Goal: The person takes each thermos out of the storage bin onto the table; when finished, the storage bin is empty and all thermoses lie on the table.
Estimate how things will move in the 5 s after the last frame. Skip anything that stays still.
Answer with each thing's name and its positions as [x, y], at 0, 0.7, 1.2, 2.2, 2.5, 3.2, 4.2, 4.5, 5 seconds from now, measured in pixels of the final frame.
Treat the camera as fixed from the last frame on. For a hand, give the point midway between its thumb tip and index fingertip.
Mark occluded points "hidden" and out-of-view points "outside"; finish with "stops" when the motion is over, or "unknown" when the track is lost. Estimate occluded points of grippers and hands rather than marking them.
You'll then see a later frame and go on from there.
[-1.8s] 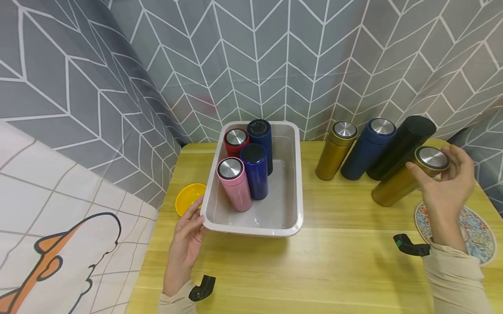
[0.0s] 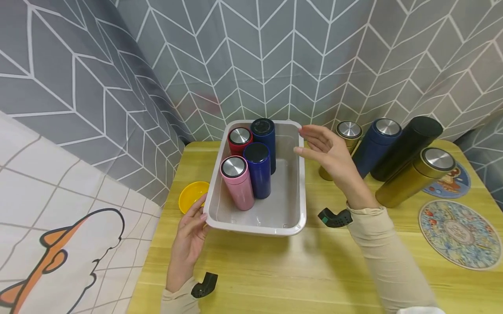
glossy royal blue thermos: [259, 171] [259, 171] [259, 171] [260, 171] [261, 172] [268, 161] [348, 152] [363, 163] [375, 178]
right hand: [299, 138] [268, 143] [256, 152] [254, 157] [254, 157] [263, 151] [360, 133] [376, 146] [383, 160]

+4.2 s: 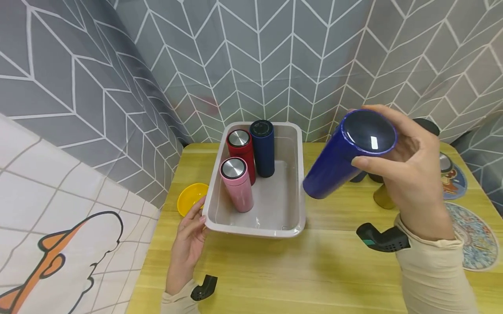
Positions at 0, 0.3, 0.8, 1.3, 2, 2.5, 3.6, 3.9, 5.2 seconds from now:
glossy royal blue thermos: [347, 155] [362, 166] [374, 180] [375, 177] stops
right hand: [359, 136] [374, 148] [382, 161] [385, 160] [383, 160] [388, 158] [379, 145] [346, 143] [245, 155]

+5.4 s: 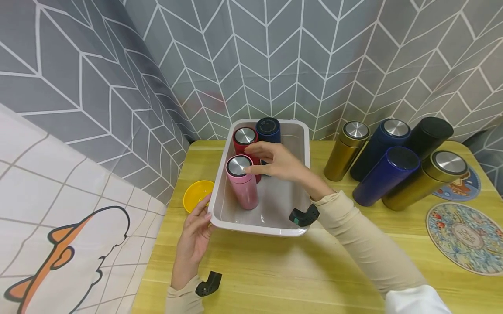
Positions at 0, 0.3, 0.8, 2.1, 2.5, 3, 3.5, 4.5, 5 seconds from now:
pink thermos: [243, 182] [243, 182] [243, 183] [248, 177] [254, 171] [268, 160] [311, 151] [370, 165] [354, 171]
right hand: [244, 160] [236, 168] [233, 171] [239, 166] [246, 160] [265, 147] [321, 130] [375, 146] [354, 157]

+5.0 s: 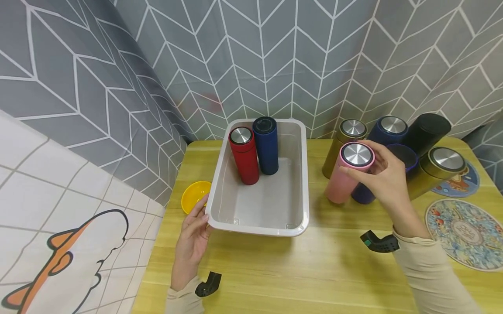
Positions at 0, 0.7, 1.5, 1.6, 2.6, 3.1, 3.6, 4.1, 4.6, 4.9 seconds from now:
right hand: [351, 157] [348, 159] [350, 156] [350, 157] [334, 145] [289, 127] [272, 122] [264, 125] [259, 127] [260, 130]

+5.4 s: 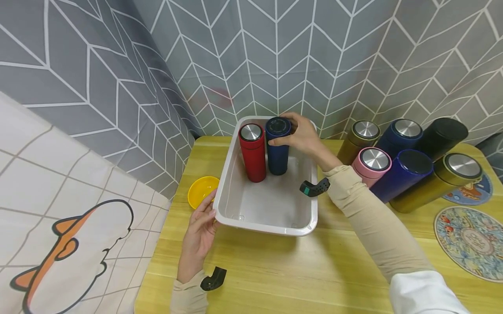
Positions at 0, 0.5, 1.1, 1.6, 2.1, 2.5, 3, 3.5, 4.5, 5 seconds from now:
matte navy thermos with dark printed top: [277, 146] [281, 145] [292, 144] [317, 147] [354, 169] [386, 189] [408, 206] [415, 210] stops
right hand: [272, 130] [275, 127] [293, 123] [323, 127] [361, 151] [395, 172] [420, 189] [423, 200] stops

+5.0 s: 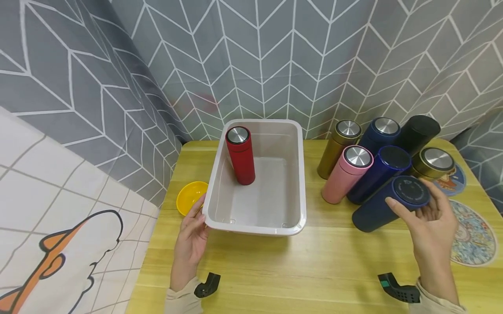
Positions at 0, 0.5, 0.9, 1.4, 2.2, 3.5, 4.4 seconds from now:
right hand: [404, 192] [412, 191] [406, 179] [334, 150] [260, 130] [233, 140] [234, 141]

